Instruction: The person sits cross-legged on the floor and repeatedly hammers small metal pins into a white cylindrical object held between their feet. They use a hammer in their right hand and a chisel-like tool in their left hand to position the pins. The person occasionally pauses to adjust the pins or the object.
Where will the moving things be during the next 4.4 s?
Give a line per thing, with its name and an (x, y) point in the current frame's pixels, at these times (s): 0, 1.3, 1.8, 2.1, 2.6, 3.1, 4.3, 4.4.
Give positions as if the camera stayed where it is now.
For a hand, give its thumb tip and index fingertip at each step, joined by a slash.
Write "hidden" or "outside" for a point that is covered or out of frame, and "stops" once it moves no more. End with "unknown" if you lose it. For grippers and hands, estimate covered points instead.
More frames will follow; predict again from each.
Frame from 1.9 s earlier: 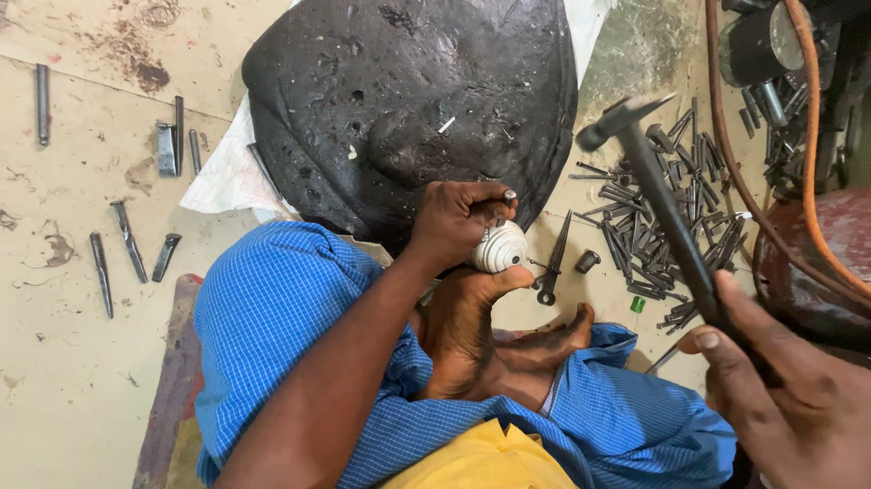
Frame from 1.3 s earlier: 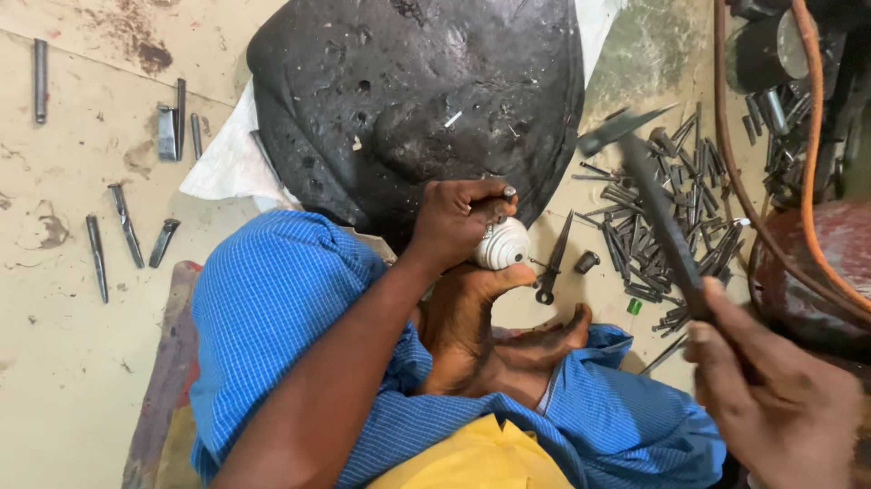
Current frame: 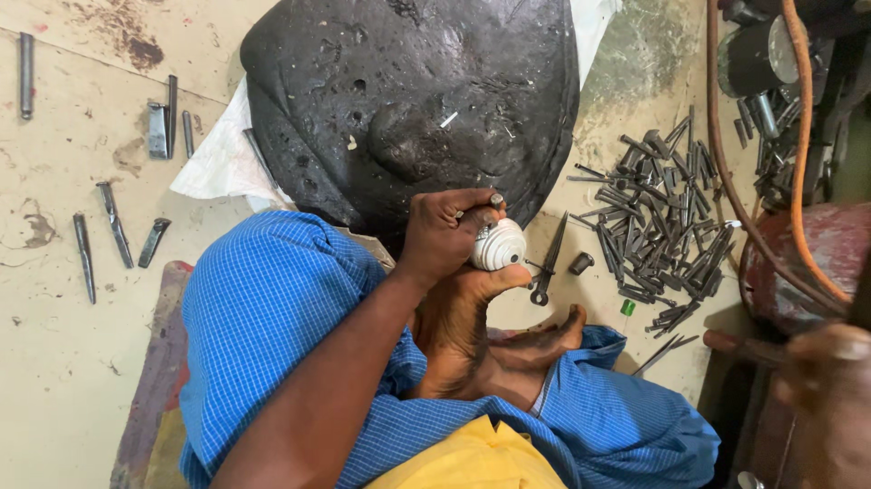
hammer with dark handle: (862, 288) (757, 190) (711, 192) (687, 193) (577, 248) (640, 209) (635, 232) (665, 221)
silvery white ridged cylindrical workpiece: (499, 244) (495, 244) (495, 244) (495, 243) (496, 244) (503, 241) (518, 239) (517, 240)
small steel punch: (491, 212) (480, 215) (482, 215) (479, 212) (483, 215) (494, 208) (519, 199) (520, 199)
left hand: (494, 210)/(499, 196) (482, 216)/(489, 202) (485, 215)/(488, 201) (481, 213)/(486, 200) (483, 214)/(485, 199) (494, 207)/(501, 193) (519, 201)/(524, 186) (521, 199)/(526, 188)
right hand: (742, 339)/(761, 291) (736, 315)/(754, 265) (669, 327)/(695, 269) (726, 306)/(739, 247) (658, 333)/(650, 273) (685, 314)/(695, 255) (699, 311)/(708, 272) (713, 310)/(725, 269)

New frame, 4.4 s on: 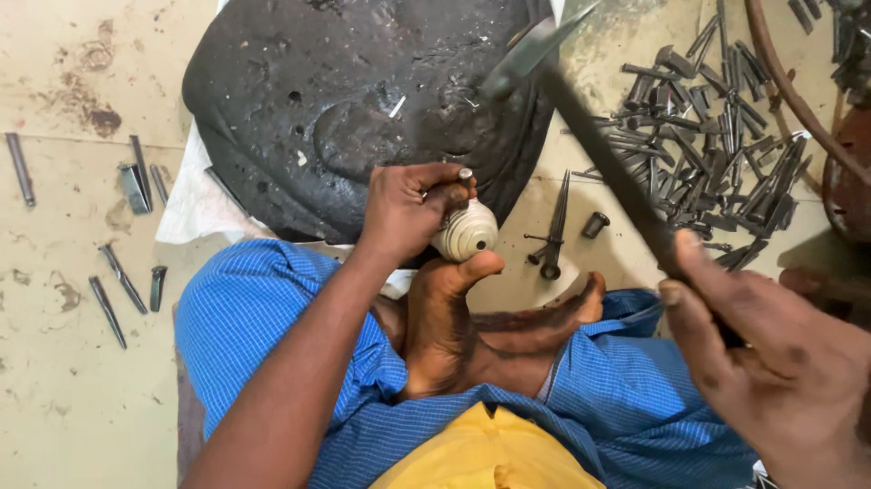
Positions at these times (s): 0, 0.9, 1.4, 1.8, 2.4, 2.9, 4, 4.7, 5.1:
hammer with dark handle: (619, 183) (559, 252) (535, 269) (536, 252) stops
silvery white ridged cylindrical workpiece: (467, 231) (471, 228) (469, 218) (462, 224) (425, 257) (424, 260) (434, 251) (431, 234) (430, 234)
small steel punch: (461, 186) (443, 179) (479, 149) (444, 167) (361, 188) (385, 168) (418, 161) (381, 140) (362, 161)
left hand: (462, 187)/(467, 172) (444, 169)/(454, 176) (488, 141)/(485, 166) (443, 166)/(458, 181) (352, 178)/(374, 191) (375, 153)/(398, 176) (413, 141)/(430, 171) (372, 122)/(396, 132) (360, 138)/(375, 134)
right hand: (665, 295)/(674, 242) (586, 306)/(580, 279) (543, 316)/(546, 280) (501, 277)/(527, 212) (435, 299)/(461, 197) (459, 271)/(475, 242) (470, 250)/(476, 207) (478, 211)/(455, 189) (531, 279)/(554, 248)

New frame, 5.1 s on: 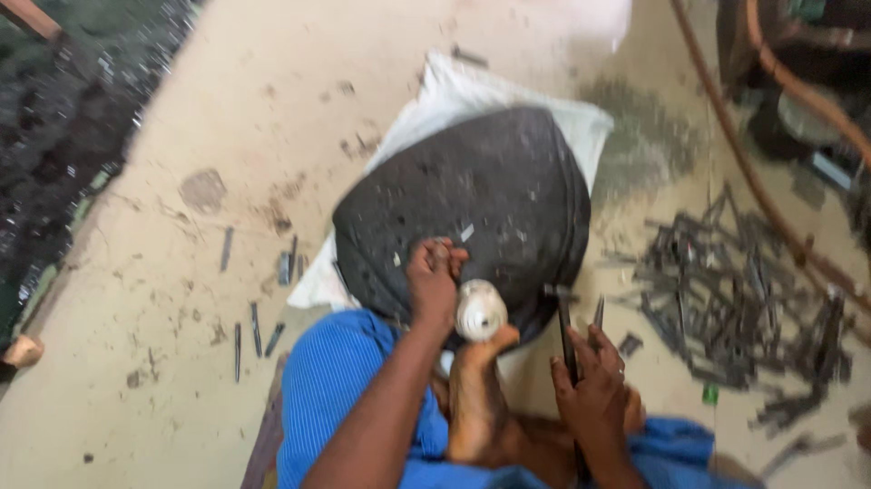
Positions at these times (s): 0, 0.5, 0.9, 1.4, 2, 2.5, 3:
hammer with dark handle: (569, 356) (578, 353) (592, 352) (585, 344) (593, 345) (596, 354) (603, 342)
silvery white ridged cylindrical workpiece: (479, 311) (487, 313) (499, 306) stops
small steel punch: (440, 255) (472, 285) (499, 277) stops
left hand: (441, 241)/(451, 240) (474, 289)/(476, 280) (497, 278)/(501, 269) stops
right hand: (556, 358)/(572, 332) (582, 390)/(580, 373) (615, 405)/(619, 369) (621, 390)/(624, 351) (637, 390)/(621, 381) (641, 410)/(652, 356) (662, 394)/(672, 363)

